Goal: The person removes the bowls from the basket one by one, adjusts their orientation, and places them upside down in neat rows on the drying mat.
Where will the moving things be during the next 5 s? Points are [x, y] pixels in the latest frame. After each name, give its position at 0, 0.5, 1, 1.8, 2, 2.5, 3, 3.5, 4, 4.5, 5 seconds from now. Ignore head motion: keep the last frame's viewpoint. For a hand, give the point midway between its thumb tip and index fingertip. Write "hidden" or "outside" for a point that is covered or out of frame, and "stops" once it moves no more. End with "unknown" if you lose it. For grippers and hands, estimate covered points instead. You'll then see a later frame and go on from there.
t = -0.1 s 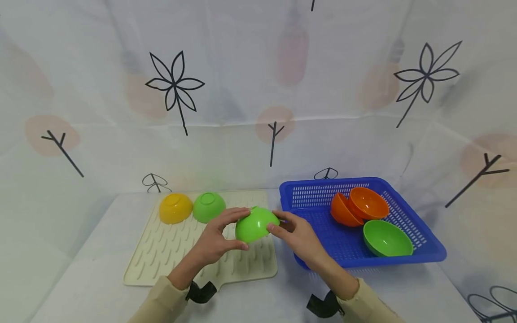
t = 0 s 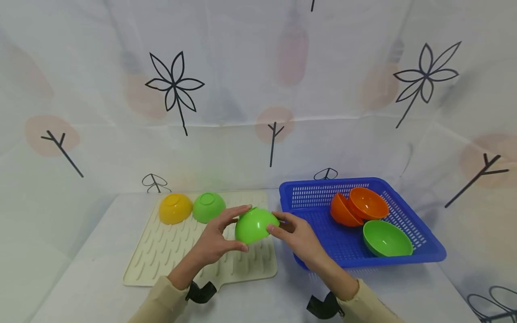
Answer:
green plastic bowl: [256, 225] [255, 228] [252, 227] [243, 225] [243, 223] [243, 215] [244, 206] stops
left hand: [257, 228] [255, 229] [254, 229] [247, 226] [247, 223] [247, 214] [249, 205] [251, 199] stops
right hand: [277, 221] [274, 224] [272, 222] [259, 225] [260, 223] [263, 216] stops

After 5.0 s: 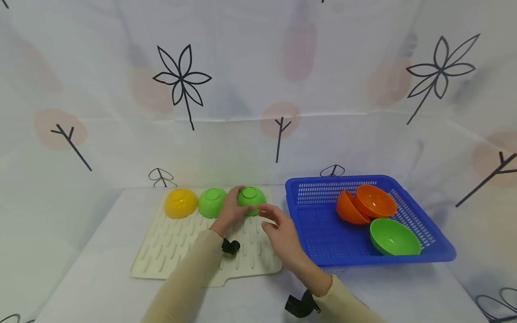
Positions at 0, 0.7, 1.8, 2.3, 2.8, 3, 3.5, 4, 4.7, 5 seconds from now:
orange plastic bowl: [376, 201] [376, 201] [375, 201] [374, 200] [372, 201] [369, 201] [366, 198] [365, 187] [350, 189] [337, 195]
left hand: [255, 196] [256, 196] [256, 197] [256, 197] [256, 196] [256, 197] [257, 196] [257, 195] [259, 188] [267, 191]
right hand: [267, 214] [353, 179] [386, 189] [382, 191] [386, 189] [385, 188] [388, 188] [388, 182] [371, 183] [355, 189]

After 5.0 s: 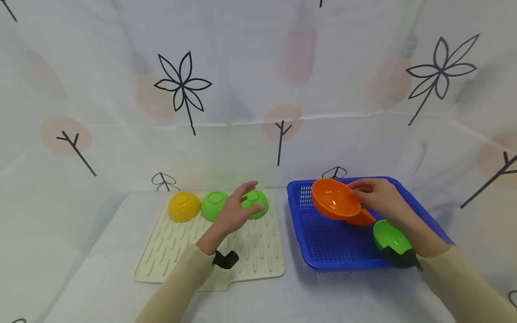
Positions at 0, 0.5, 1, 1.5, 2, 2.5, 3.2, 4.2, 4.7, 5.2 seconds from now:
orange plastic bowl: [336, 199] [309, 209] [289, 215] [278, 218] [273, 216] [272, 217] [265, 220] [269, 227] [269, 231] [265, 228]
left hand: [269, 194] [289, 210] [288, 215] [278, 217] [268, 216] [265, 218] [261, 225] [268, 228] [272, 229] [268, 227]
right hand: [356, 191] [331, 198] [312, 205] [301, 209] [301, 212] [300, 215] [291, 217] [287, 221] stops

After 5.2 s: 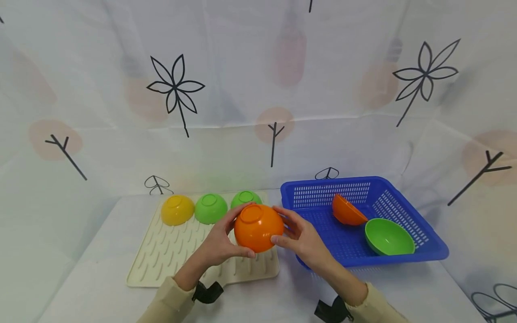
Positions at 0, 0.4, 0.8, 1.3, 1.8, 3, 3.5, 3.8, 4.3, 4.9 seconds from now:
orange plastic bowl: [258, 228] [255, 226] [255, 226] [252, 230] [237, 238] [182, 239] [168, 240] stops
left hand: [262, 226] [261, 226] [260, 227] [253, 230] [239, 239] [187, 238] [173, 234] [171, 236] stops
right hand: [280, 222] [277, 224] [272, 224] [270, 227] [254, 236] [204, 242] [191, 247] [190, 250] [192, 250] [212, 224]

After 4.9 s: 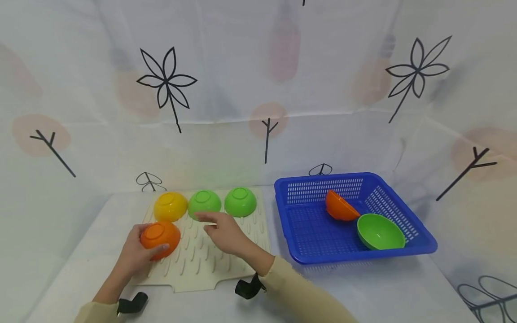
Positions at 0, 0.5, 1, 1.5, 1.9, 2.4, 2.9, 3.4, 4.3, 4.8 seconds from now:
orange plastic bowl: [340, 207] [340, 207] [340, 207] [340, 207] [340, 207] [338, 205] [333, 206] [331, 199] [315, 198] [289, 213]
right hand: [205, 221] [237, 196] [295, 168] [349, 167] [352, 192] [351, 200] [350, 201] [351, 193] [338, 190] [315, 204]

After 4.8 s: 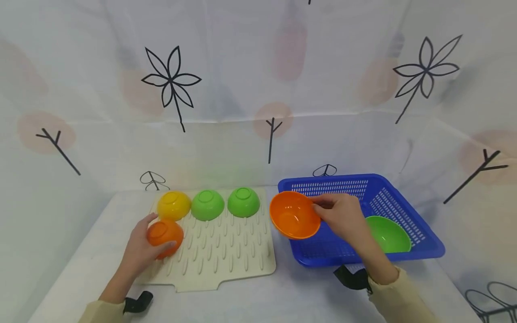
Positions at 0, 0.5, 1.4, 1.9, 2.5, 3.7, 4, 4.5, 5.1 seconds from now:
orange plastic bowl: [295, 215] [265, 226] [241, 225] [242, 225] [242, 224] [237, 216] [239, 220] stops
left hand: [171, 229] [201, 226] [240, 229] [242, 227] [241, 226] [233, 220] [238, 226] [243, 229] [244, 223]
right hand: [320, 205] [289, 214] [264, 217] [266, 215] [267, 214] [267, 208] [265, 207] stops

